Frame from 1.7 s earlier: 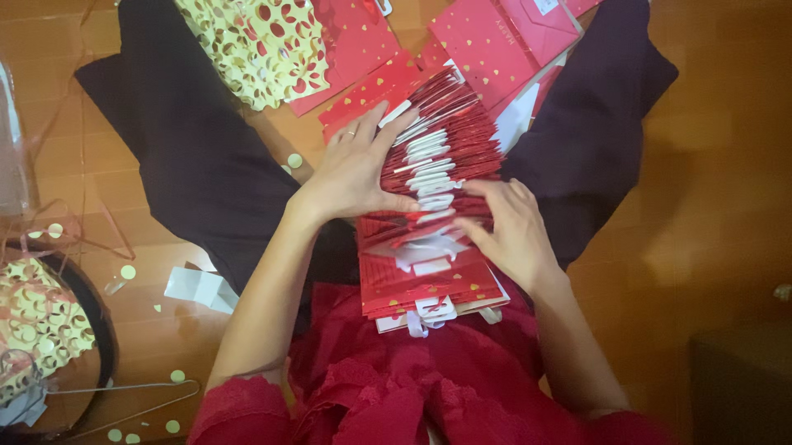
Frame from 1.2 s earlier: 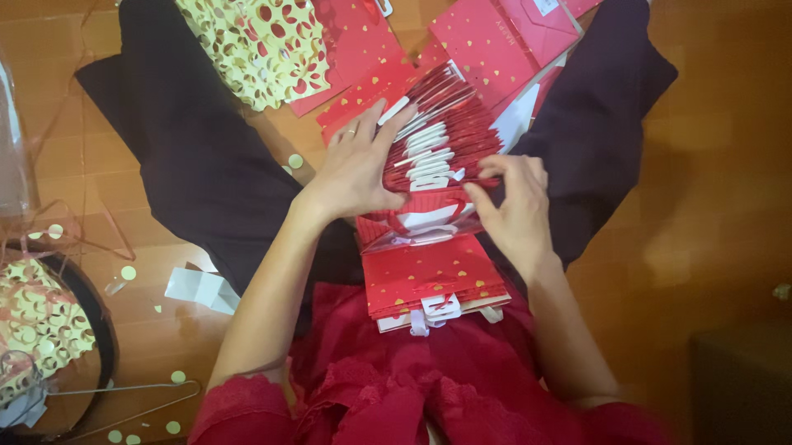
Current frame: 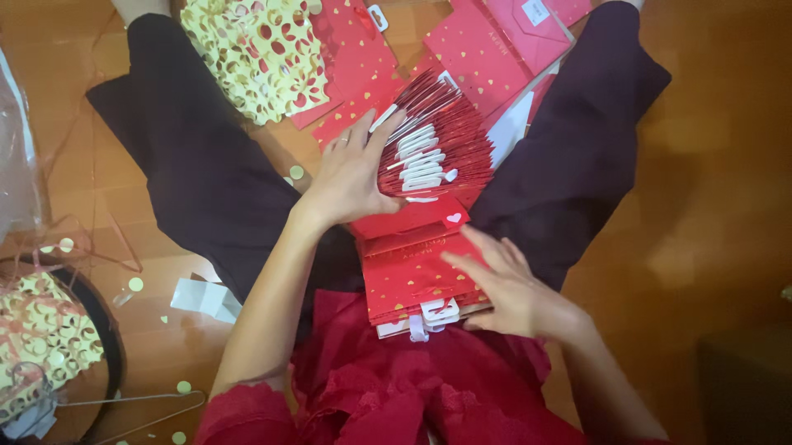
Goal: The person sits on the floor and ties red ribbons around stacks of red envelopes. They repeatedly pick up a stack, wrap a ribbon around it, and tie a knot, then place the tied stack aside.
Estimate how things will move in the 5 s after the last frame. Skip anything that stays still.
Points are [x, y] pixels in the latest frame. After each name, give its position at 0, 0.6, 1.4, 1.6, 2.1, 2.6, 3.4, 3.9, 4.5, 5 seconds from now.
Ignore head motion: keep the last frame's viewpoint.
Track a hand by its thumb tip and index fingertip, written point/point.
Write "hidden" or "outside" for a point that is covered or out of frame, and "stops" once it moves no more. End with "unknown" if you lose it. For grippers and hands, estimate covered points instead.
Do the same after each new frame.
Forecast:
stack of red paper gift bags: [424, 198] [423, 169] [421, 173] [421, 176] [423, 179] [422, 180] [428, 175] [427, 181] stops
left hand: [399, 207]/[397, 110] [397, 206]/[392, 107] [393, 215]/[393, 112] [393, 217]/[390, 113] [394, 217]/[390, 114] [393, 216]/[391, 115] [407, 230]/[396, 115] [399, 217]/[394, 113] stops
right hand: [467, 325]/[444, 251] [457, 227]/[463, 193] [460, 229]/[459, 199] [457, 253]/[446, 226] [450, 271]/[428, 222] [439, 253]/[439, 226] [444, 230]/[451, 204] [438, 270]/[442, 244] [427, 292]/[394, 255] [423, 290]/[413, 274]

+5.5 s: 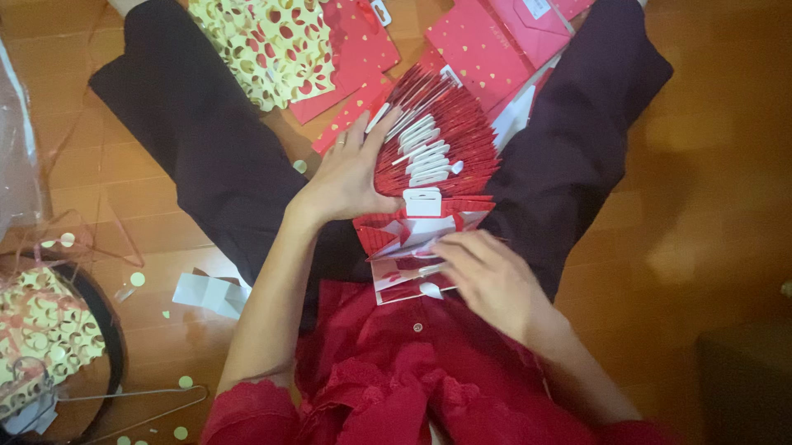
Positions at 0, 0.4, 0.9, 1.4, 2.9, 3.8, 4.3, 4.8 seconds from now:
stack of red paper gift bags: [427, 179] [424, 178] [422, 176] [425, 163] stops
left hand: [400, 210]/[393, 108] [403, 210]/[393, 108] [395, 212]/[392, 110] [403, 232]/[394, 115] [392, 221]/[391, 114] [391, 222]/[390, 114] [391, 220]/[390, 113] [401, 225]/[389, 112]
right hand: [448, 275]/[439, 250] [445, 245]/[444, 232] [435, 276]/[424, 211] [433, 216]/[441, 208] [417, 253]/[391, 225] [464, 255]/[442, 234] [428, 282]/[404, 273] [428, 246]/[404, 230]

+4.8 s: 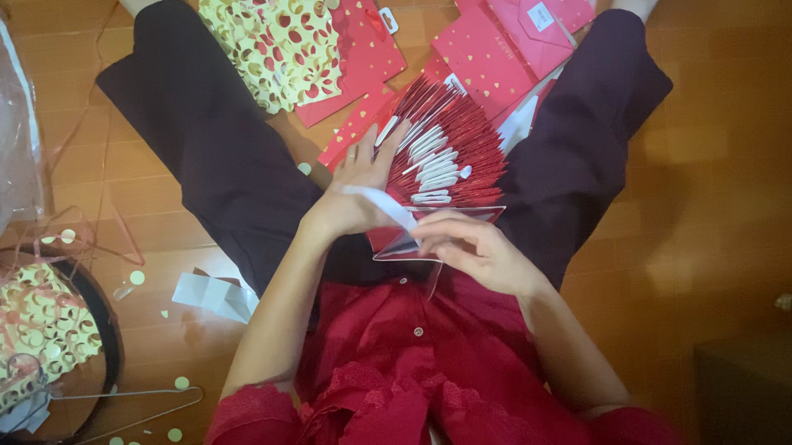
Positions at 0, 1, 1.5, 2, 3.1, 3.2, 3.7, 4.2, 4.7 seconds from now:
stack of red paper gift bags: [437, 171] [435, 166] [438, 189] [431, 198] [448, 179] [445, 180] [446, 183] stops
left hand: [411, 232]/[403, 120] [406, 223]/[400, 118] [416, 238]/[420, 146] [416, 266]/[381, 143] [429, 246]/[407, 143] [421, 244]/[401, 139] [427, 251]/[402, 145] [428, 248]/[405, 145] [428, 255]/[410, 150]
right hand: [439, 254]/[416, 238] [440, 284]/[438, 239] [460, 238]/[455, 161] [452, 239]/[435, 160] [503, 147]/[488, 119] [499, 157]/[490, 133] [496, 162]/[490, 138] [491, 167]/[485, 153] [479, 177]/[471, 154]

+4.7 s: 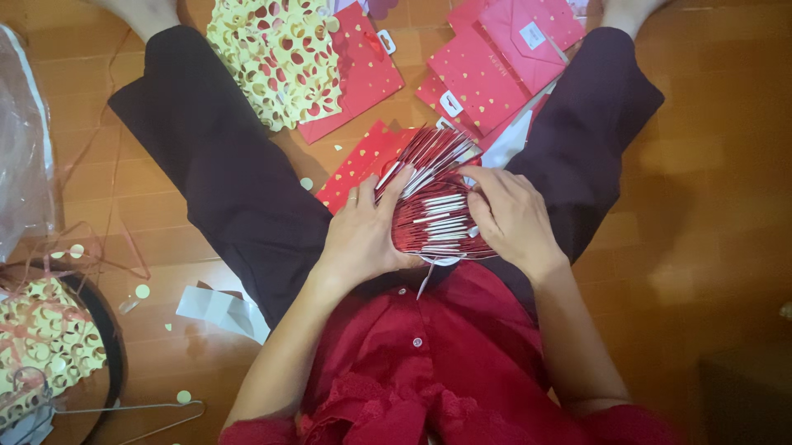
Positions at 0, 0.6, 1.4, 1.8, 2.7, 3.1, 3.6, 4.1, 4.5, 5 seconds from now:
left hand: [424, 269]/[405, 167] [419, 269]/[410, 168] [423, 266]/[407, 168] [419, 269]/[407, 171] [415, 263]/[403, 168] [414, 264]/[405, 167] [421, 266]/[403, 165] [412, 254]/[406, 172] [394, 238]/[381, 135] [386, 254]/[374, 161]
right hand: [471, 193]/[463, 171] [451, 180]/[453, 192] [436, 203]/[457, 194] [462, 190]/[467, 183] [472, 192]/[461, 167] [470, 199]/[454, 179] [437, 224]/[420, 191] [451, 146]/[422, 156] [503, 262]/[489, 142] [460, 251]/[511, 159]

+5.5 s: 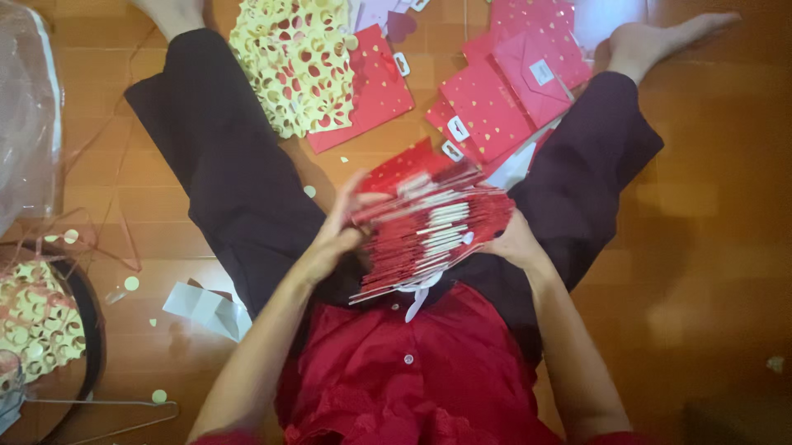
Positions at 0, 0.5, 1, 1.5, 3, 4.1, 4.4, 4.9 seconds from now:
stack of red paper gift bags: [433, 232] [437, 231] [450, 215] [425, 227] [422, 214] [423, 219] stops
left hand: [362, 235]/[364, 169] [377, 326]/[357, 211] [418, 273]/[391, 208] [390, 258]/[385, 214] [390, 260]/[376, 197] stops
right hand: [464, 246]/[472, 191] [477, 243]/[477, 201] [564, 196]/[539, 143] [546, 216]/[487, 162] [462, 190]/[486, 131] [464, 217]/[459, 198] [458, 227]/[445, 189] [458, 216]/[441, 193]

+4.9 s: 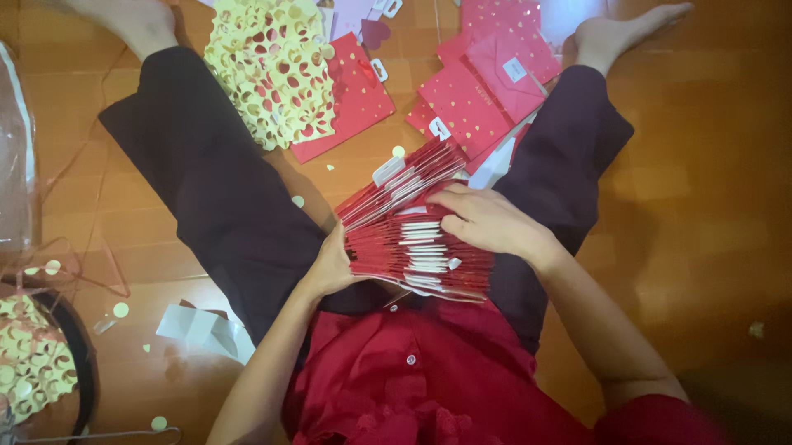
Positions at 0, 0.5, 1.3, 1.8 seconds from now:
right hand: [447, 219]/[429, 198] [447, 214]/[433, 199] [458, 226]/[452, 212] [452, 307]/[452, 273]

